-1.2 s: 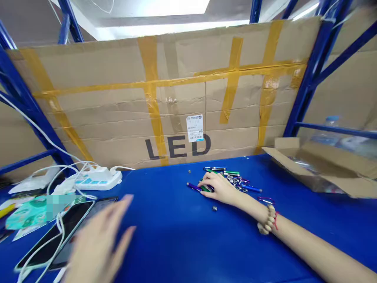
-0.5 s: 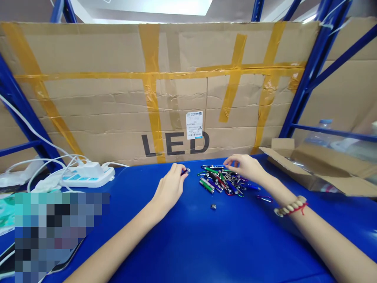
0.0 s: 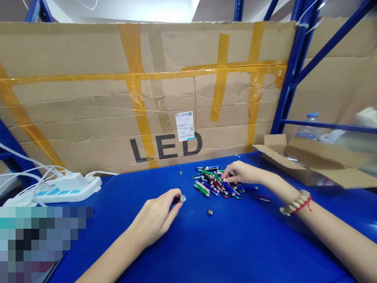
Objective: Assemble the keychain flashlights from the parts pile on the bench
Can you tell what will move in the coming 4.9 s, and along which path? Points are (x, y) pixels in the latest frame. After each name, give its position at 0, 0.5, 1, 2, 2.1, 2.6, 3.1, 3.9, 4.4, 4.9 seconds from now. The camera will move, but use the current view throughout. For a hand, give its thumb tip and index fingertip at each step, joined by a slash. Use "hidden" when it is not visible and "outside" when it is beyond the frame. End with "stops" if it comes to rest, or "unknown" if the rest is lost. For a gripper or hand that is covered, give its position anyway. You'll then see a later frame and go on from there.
purple flashlight body: (178, 199) (177, 203) (184, 208) (190, 219) (190, 219) (178, 208) (179, 210) (183, 215) (186, 217) (187, 218)
left hand: (179, 201)/(182, 198) (181, 207)/(181, 200) (186, 211)/(187, 206) (190, 222)/(193, 218) (191, 223)/(193, 218) (182, 208)/(181, 203) (183, 209)/(182, 205) (188, 213)/(187, 209) (192, 219)/(190, 212) (192, 218)/(192, 213)
right hand: (225, 180)/(224, 181) (213, 176)/(216, 175) (194, 203)/(192, 203) (196, 224)/(194, 225) (195, 224)/(195, 225) (209, 190)/(204, 188) (213, 188)/(211, 186) (206, 183)/(209, 185) (196, 211)/(194, 212) (193, 212)/(192, 214)

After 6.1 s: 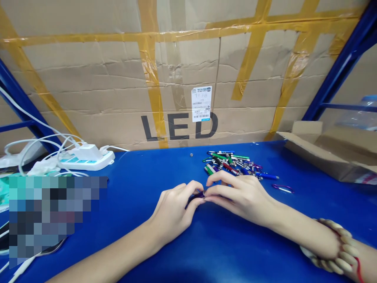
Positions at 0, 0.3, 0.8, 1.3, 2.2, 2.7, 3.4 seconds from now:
purple flashlight body: (197, 195) (194, 187) (193, 189) (194, 191) (187, 183) (189, 186) (195, 187)
silver button battery: hidden hidden hidden hidden hidden (195, 191) (209, 180)
left hand: (200, 198)/(203, 196) (197, 190)/(197, 186) (194, 190)/(199, 187) (192, 190)/(202, 186) (189, 181)/(194, 182) (190, 183)/(196, 185) (202, 191)/(202, 184)
right hand: (209, 196)/(206, 196) (226, 160)/(221, 156) (225, 171)/(223, 170) (223, 171)/(222, 172) (198, 202)/(190, 196) (205, 198)/(206, 193) (210, 180)/(206, 180)

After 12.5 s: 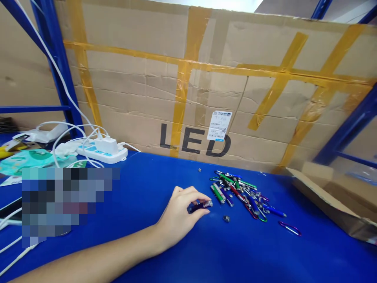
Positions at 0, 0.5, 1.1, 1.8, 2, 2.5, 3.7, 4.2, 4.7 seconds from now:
purple flashlight body: (200, 205) (196, 193) (188, 184) (196, 195) (197, 196) (199, 201) (197, 205) (191, 192) (191, 192)
small metal end cap: (226, 219) (226, 219) (226, 219) (226, 219) (226, 219) (226, 219) (226, 219) (226, 219) (210, 211)
silver button battery: hidden (202, 208) (202, 209) (203, 197) (202, 196) (204, 203) (203, 206) hidden hidden
left hand: (207, 210)/(211, 204) (202, 200)/(205, 195) (195, 189)/(193, 187) (201, 196)/(200, 197) (200, 198)/(201, 199) (200, 201)/(201, 205) (198, 203)/(202, 207) (194, 193)/(195, 194) (194, 195)/(194, 194)

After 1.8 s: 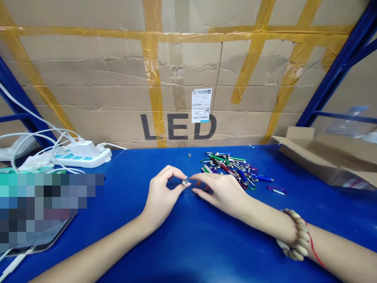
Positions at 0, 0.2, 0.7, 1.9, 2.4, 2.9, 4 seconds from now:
purple flashlight body: (181, 181) (184, 182) (186, 186) (185, 190) (178, 179) (179, 179) (184, 182)
small metal end cap: (214, 196) (214, 196) (214, 196) (214, 196) (214, 196) (199, 193) hidden
silver button battery: (191, 181) (189, 181) (191, 186) (190, 190) hidden hidden hidden
left hand: (187, 181)/(186, 182) (187, 182)/(187, 184) (187, 185)/(187, 189) (187, 188)/(190, 191) (182, 180)/(182, 180) (183, 181)/(182, 180) (188, 185)/(187, 184)
right hand: (196, 189)/(192, 182) (195, 186)/(191, 179) (196, 189)/(199, 190) (194, 191)/(195, 192) (200, 184)/(198, 187) (198, 191)/(202, 191) (200, 186)/(197, 188)

